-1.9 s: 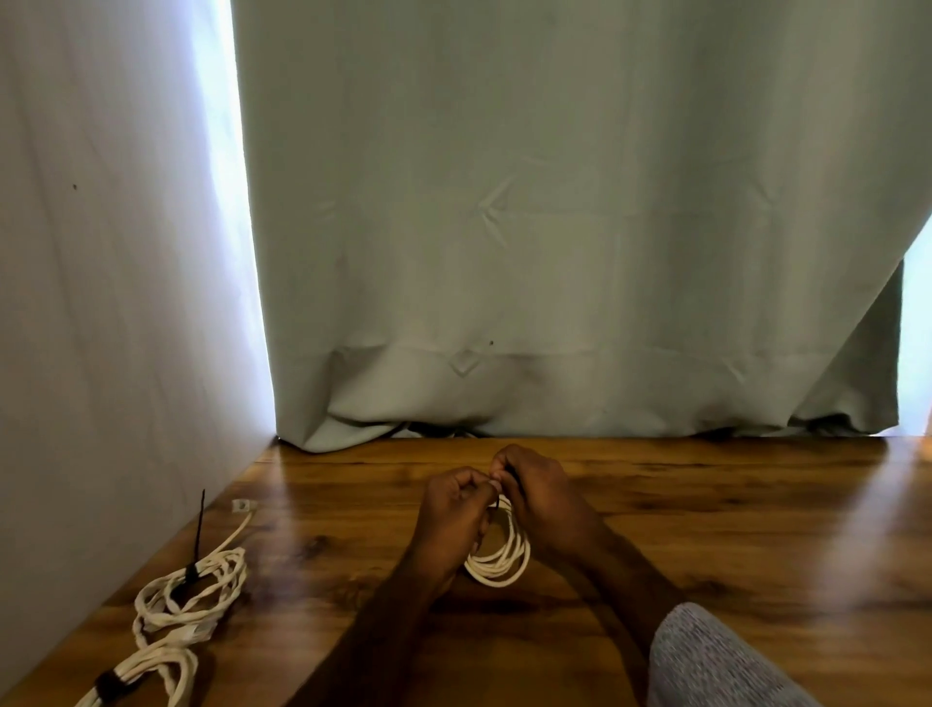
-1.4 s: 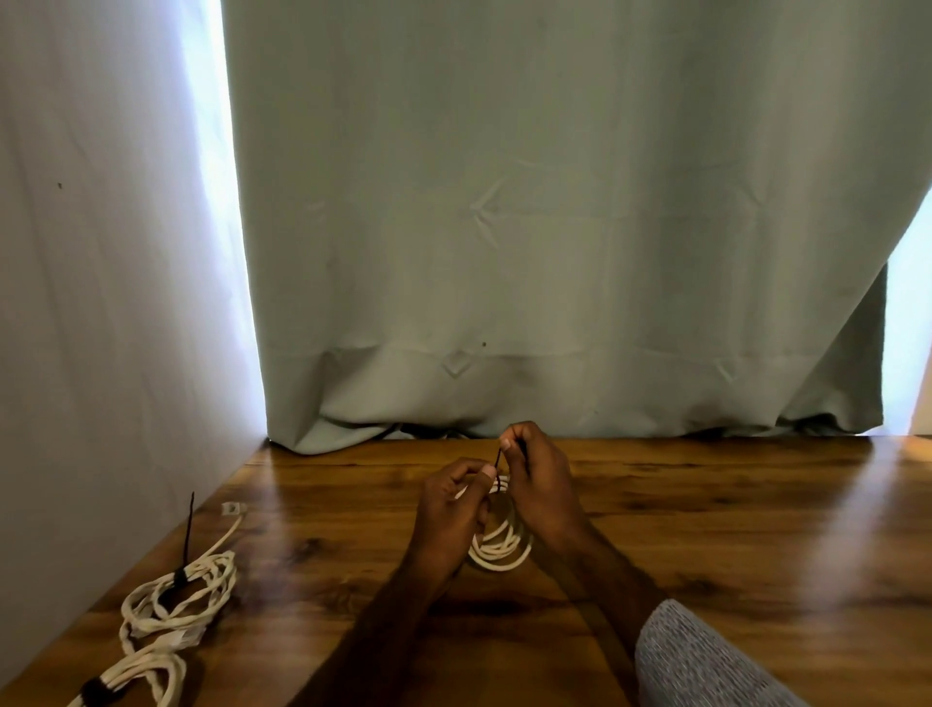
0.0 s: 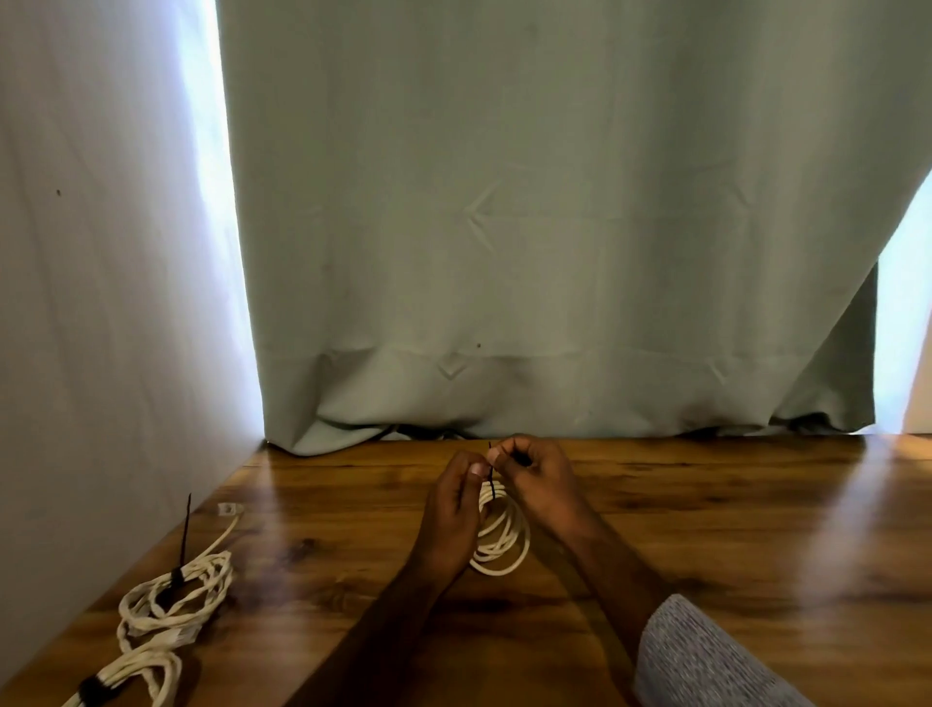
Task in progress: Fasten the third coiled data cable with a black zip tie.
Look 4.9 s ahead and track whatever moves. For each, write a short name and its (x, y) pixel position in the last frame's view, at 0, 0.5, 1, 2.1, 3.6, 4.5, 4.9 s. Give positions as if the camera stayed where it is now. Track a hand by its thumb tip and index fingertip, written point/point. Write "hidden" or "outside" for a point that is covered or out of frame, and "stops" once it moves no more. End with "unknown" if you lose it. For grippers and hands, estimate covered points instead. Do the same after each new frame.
left hand: (482, 461)/(493, 477) (495, 477)/(497, 475) (481, 480)/(491, 476) (499, 487)/(500, 471) (489, 499)/(494, 488) stops
right hand: (489, 451)/(486, 462) (493, 446)/(490, 458) (487, 453)/(480, 464) (511, 433)/(507, 443) (496, 478)/(495, 478) (497, 489)/(491, 489) (500, 487)/(488, 481)

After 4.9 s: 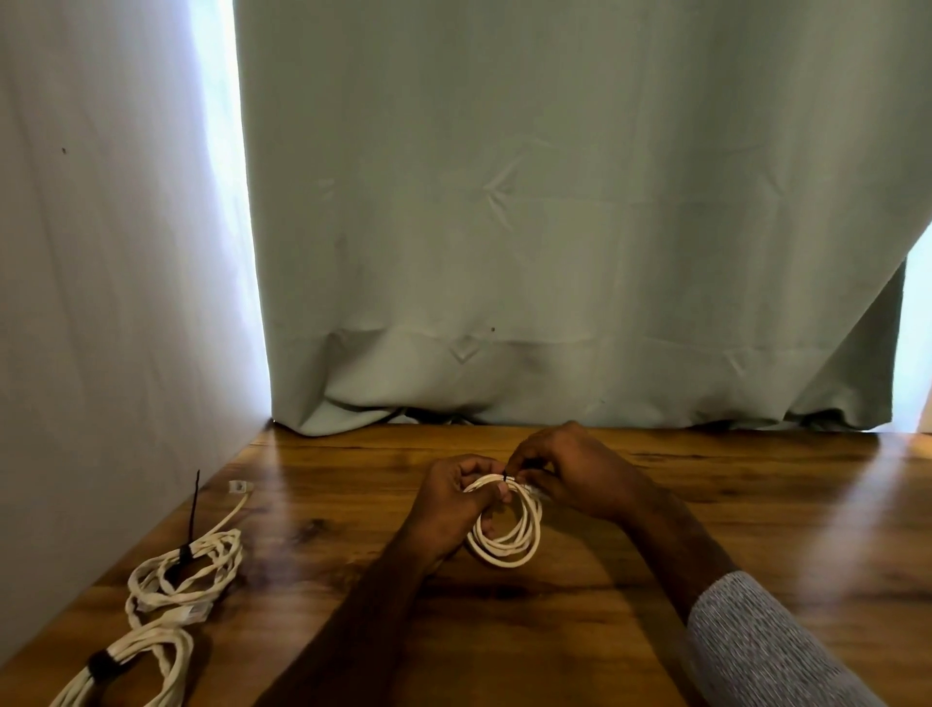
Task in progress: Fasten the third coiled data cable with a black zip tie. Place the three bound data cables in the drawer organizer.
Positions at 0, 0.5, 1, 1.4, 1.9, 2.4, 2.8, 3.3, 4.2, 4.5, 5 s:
coiled white data cable: (504, 522) (508, 524) (512, 529) (512, 530) (514, 529) (520, 535) (503, 522) (448, 538) (217, 681) (221, 687) (373, 654)
white cable coil with black strap: (131, 669) (131, 669) (131, 669) (131, 669) (131, 669) (131, 669) (131, 669) (131, 669) outside outside (282, 601)
black zip tie: (505, 477) (513, 477) (521, 484) (517, 483) (519, 481) (527, 487) (506, 475) (448, 497) (239, 611) (257, 615) (420, 576)
left hand: (505, 485)/(508, 475) (515, 490)/(515, 475) (523, 492)/(525, 480) (520, 493)/(520, 482) (520, 494)/(519, 480) (531, 501)/(527, 489) (502, 487)/(501, 476) (412, 457)/(417, 464) (22, 676)/outside outside (257, 596)/(249, 602)
right hand: (515, 473)/(502, 467) (523, 477)/(515, 474) (534, 481)/(517, 477) (523, 478)/(518, 481) (526, 477)/(521, 477) (544, 493)/(539, 490) (516, 486)/(511, 482) (456, 501)/(457, 497) (253, 601)/(249, 604) (260, 617)/(269, 617) (425, 576)/(435, 581)

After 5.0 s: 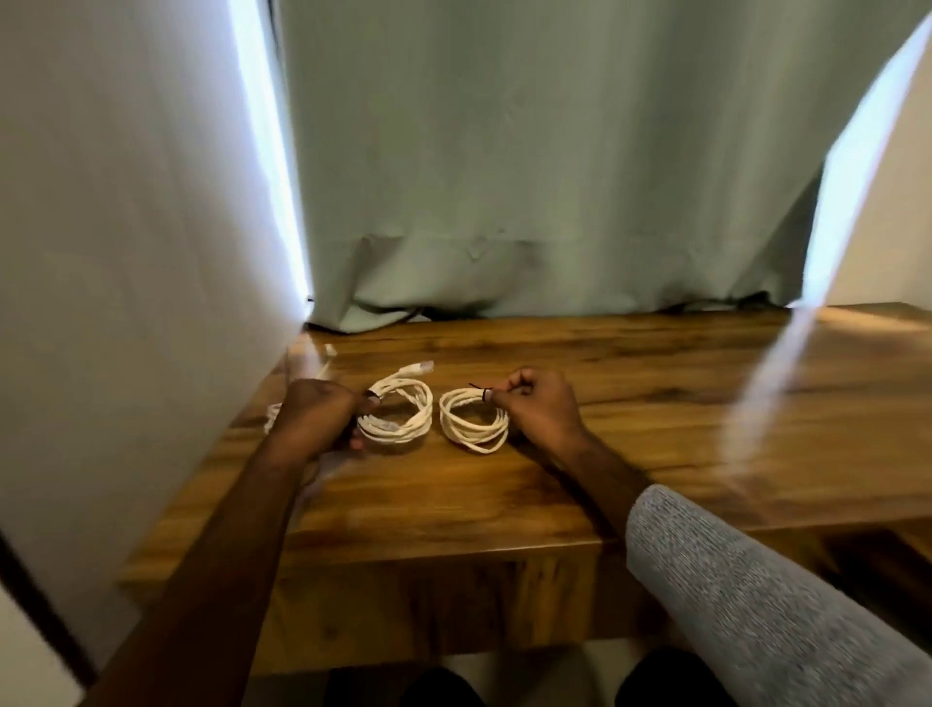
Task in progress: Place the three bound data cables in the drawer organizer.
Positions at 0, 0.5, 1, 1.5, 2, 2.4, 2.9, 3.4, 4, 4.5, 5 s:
coiled white data cable: (475, 420) (785, 423) outside outside outside outside outside stops
white cable coil with black strap: (396, 410) (688, 401) outside outside outside outside stops
twisted white cable with long zip tie: (275, 418) (275, 418) (275, 418) (275, 418) (275, 418) (275, 418) (275, 418) (275, 418) (299, 418) (379, 400) (677, 397)
black zip tie: (484, 394) (794, 394) outside outside hidden hidden hidden hidden hidden hidden hidden
left hand: (378, 407)/(371, 414) (661, 400)/(660, 403) outside outside outside outside (767, 403)/(755, 422) (323, 398)/(321, 418) (259, 407)/(256, 423) (320, 393)/(321, 412) (591, 384)/(593, 398)
right hand: (487, 394)/(495, 396) (797, 400)/(809, 405) outside outside outside outside (892, 425)/(882, 420) (411, 401)/(411, 401) (307, 397)/(340, 392) (400, 378)/(406, 377) (702, 381)/(699, 389)

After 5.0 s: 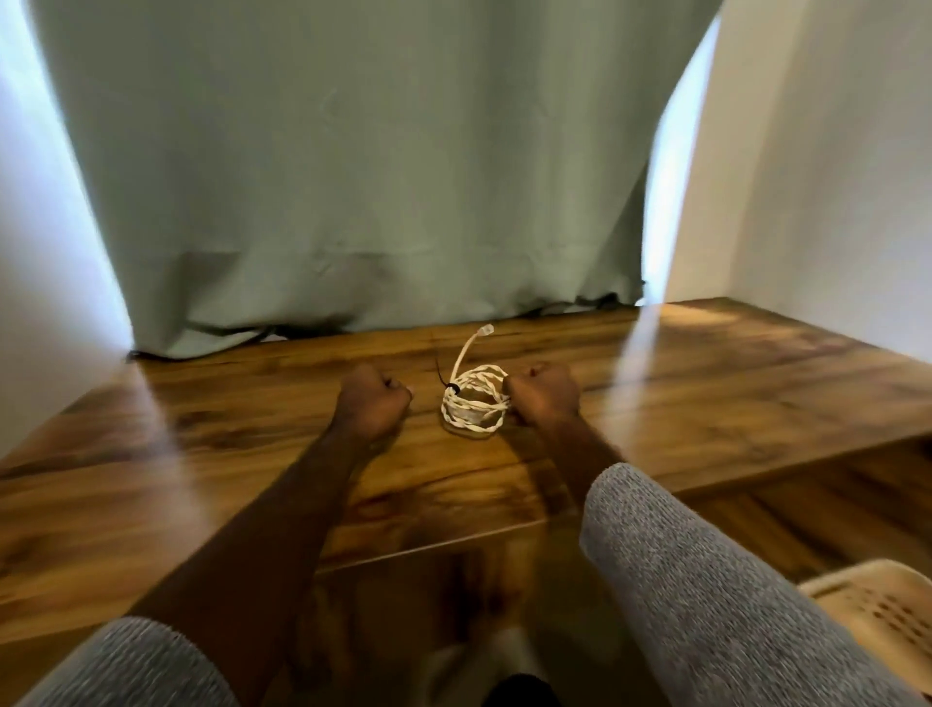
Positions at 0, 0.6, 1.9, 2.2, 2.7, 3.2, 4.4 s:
twisted white cable with long zip tie: (475, 401) outside outside outside outside outside hidden
wooden drawer: (815, 554) (815, 554) (815, 554) (815, 554) outside (928, 576) (811, 500)
left hand: (408, 394)/(405, 408) (865, 450)/(863, 463) outside outside outside outside (708, 564)/(727, 515)
right hand: (509, 382)/(509, 390) outside outside outside outside outside (788, 530)/(790, 492)

